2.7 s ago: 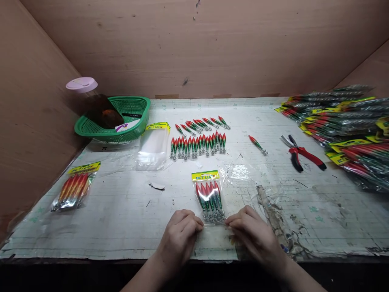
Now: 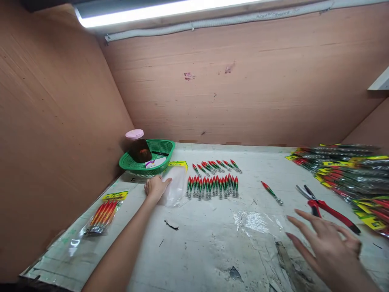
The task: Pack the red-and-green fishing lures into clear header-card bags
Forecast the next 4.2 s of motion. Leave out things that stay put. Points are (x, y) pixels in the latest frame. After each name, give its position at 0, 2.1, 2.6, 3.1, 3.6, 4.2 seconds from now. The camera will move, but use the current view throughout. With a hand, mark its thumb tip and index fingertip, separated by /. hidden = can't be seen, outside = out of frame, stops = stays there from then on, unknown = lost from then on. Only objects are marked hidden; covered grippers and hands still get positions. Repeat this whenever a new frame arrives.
clear bag with yellow header card: (174, 183) (204, 212) (212, 208) (209, 213) (213, 210) (210, 211)
red-and-green fishing lure: (272, 193) (231, 243) (231, 223) (231, 222) (225, 211) (220, 215)
left hand: (170, 179)/(163, 182) (215, 210)/(210, 208) (218, 210)/(227, 212) (218, 209)/(225, 212) (217, 209)/(232, 216) (216, 214)/(222, 204)
right hand: (292, 234)/(287, 221) (257, 285)/(239, 278) (254, 263)/(236, 244) (249, 252)/(238, 240) (242, 241)/(228, 232) (236, 236)/(235, 222)

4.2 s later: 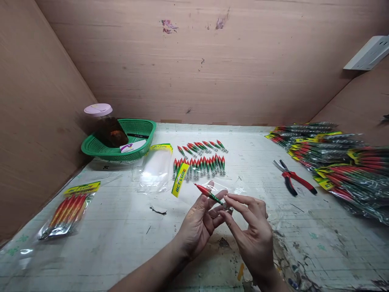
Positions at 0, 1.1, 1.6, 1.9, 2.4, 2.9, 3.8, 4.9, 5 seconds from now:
clear bag with yellow header card: (202, 193) (203, 194) (199, 193) (200, 193) (193, 196) (198, 199) (201, 197) (191, 196) (189, 194)
red-and-green fishing lure: (211, 195) (212, 195) (207, 195) (210, 191) (194, 201) (200, 206) (222, 211) (208, 216) (211, 220)
left hand: (207, 195)/(212, 183) (205, 193)/(212, 183) (206, 195)/(215, 180) (206, 194)/(219, 185) (200, 190)/(213, 182) (211, 199)/(217, 186) (206, 195)/(211, 186) (202, 194)/(213, 195) (199, 192)/(210, 192)
right hand: (227, 212)/(227, 200) (232, 211)/(228, 200) (229, 209)/(225, 197) (233, 203)/(228, 194) (223, 207)/(214, 192) (225, 203)/(221, 205) (227, 200)/(224, 206) (215, 248)/(205, 238) (218, 251)/(210, 240)

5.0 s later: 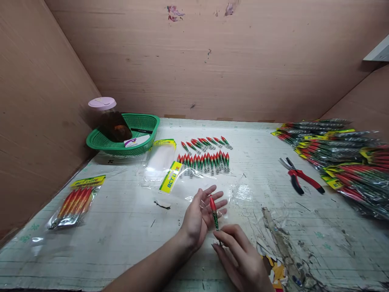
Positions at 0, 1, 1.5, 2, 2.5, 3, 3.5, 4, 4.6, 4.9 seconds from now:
clear bag with yellow header card: (193, 189) (208, 190) (208, 192) (211, 202) (208, 197) (202, 199) (197, 192) (199, 195) (184, 182) (185, 183)
red-and-green fishing lure: (215, 216) (216, 194) (220, 191) (213, 194) (210, 198) (204, 204) (197, 192) (198, 195) (185, 183) (185, 183)
red-and-green fishing lure: (228, 161) (228, 161) (228, 161) (228, 161) (228, 161) (228, 161) (228, 159) (273, 202) (176, 246) (177, 248)
left hand: (203, 187)/(214, 187) (211, 187)/(227, 184) (208, 186)/(237, 195) (219, 197)/(239, 199) (205, 193)/(217, 181) (201, 185)/(216, 182) (193, 177)/(202, 174) (197, 180)/(207, 178) (182, 170)/(191, 167) (183, 170)/(192, 167)
right hand: (222, 245)/(214, 235) (243, 214)/(235, 209) (249, 207)/(239, 206) (234, 207)/(229, 195) (241, 203)/(223, 200) (232, 223)/(218, 210) (223, 166)/(226, 166) (293, 237)/(291, 236) (198, 258)/(188, 242) (193, 238)/(188, 233)

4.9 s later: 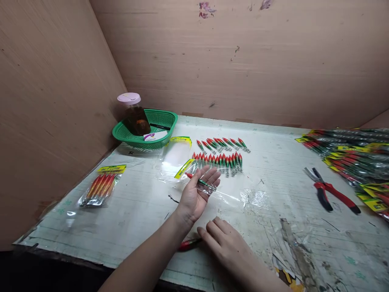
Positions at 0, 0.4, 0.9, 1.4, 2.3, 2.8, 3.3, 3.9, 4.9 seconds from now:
clear bag with yellow header card: (201, 181) (207, 186) (209, 184) (215, 187) (209, 186) (210, 189) (215, 190) (216, 192) (212, 191)
red-and-green fishing lure: (201, 182) (204, 184) (205, 184) (213, 193) (207, 187) (208, 189) (211, 191) (212, 194) (209, 193)
red-and-green fishing lure: (190, 243) (202, 256) (244, 194) (231, 189) (210, 183) (211, 185) (215, 188) (216, 191) (213, 190)
red-and-green fishing lure: (241, 161) (241, 161) (241, 161) (241, 161) (241, 161) (251, 169) (255, 221) (223, 187) (216, 187)
left hand: (200, 169)/(209, 166) (203, 171)/(212, 169) (203, 171)/(215, 167) (213, 176)/(226, 172) (208, 174)/(215, 171) (210, 176)/(217, 173) (212, 177)/(223, 174) (216, 180)/(227, 178) (215, 180)/(220, 176)
right hand: (206, 237)/(200, 231) (233, 272)/(221, 266) (267, 220)/(255, 203) (251, 203)/(245, 197) (253, 173)/(252, 171) (253, 177)/(253, 177) (285, 252)/(285, 248) (249, 208)/(239, 201) unknown

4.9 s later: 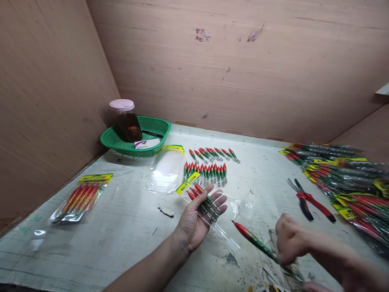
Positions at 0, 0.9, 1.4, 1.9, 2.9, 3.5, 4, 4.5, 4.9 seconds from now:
clear bag with yellow header card: (204, 203) (206, 204) (206, 204) (205, 203) (212, 207) (215, 210) (224, 226) (225, 228) (222, 227)
red-and-green fishing lure: (201, 205) (201, 209) (201, 208) (201, 207) (205, 214) (207, 217) (213, 224) (218, 230) (215, 229)
red-and-green fishing lure: (204, 202) (206, 206) (205, 205) (205, 204) (210, 211) (212, 215) (217, 222) (222, 230) (219, 229)
red-and-green fishing lure: (207, 199) (210, 203) (210, 202) (209, 201) (215, 208) (218, 212) (226, 228) (229, 230) (225, 229)
red-and-green fishing lure: hidden (214, 199) (214, 199) (213, 198) (219, 205) (222, 210) (230, 227) (232, 229) (228, 228)
red-and-green fishing lure: (224, 172) (224, 172) (228, 173) (256, 245) (228, 204) (227, 207) (236, 227) (237, 229) (233, 227)
left hand: (207, 191)/(212, 187) (209, 194)/(214, 189) (211, 195)/(213, 189) (214, 198)/(214, 190) (221, 205)/(225, 199) (231, 214)/(229, 209) (225, 255)/(224, 216) (221, 259)/(214, 225) (221, 257)/(205, 232)

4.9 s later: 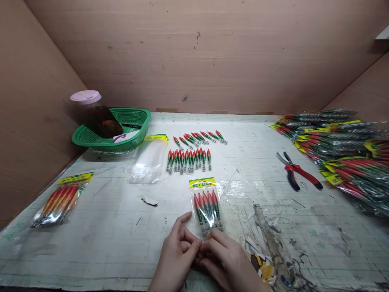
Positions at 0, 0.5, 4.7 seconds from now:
clear bag with yellow header card: (206, 208) (206, 210) (326, 174)
thin clear adhesive backing strip: (204, 242) (255, 238) hidden
left hand: (203, 236)/(191, 215) (204, 235)/(188, 215) (136, 156)/(133, 158)
right hand: (206, 254)/(203, 257) (273, 235)/(270, 239) (267, 214)/(265, 205)

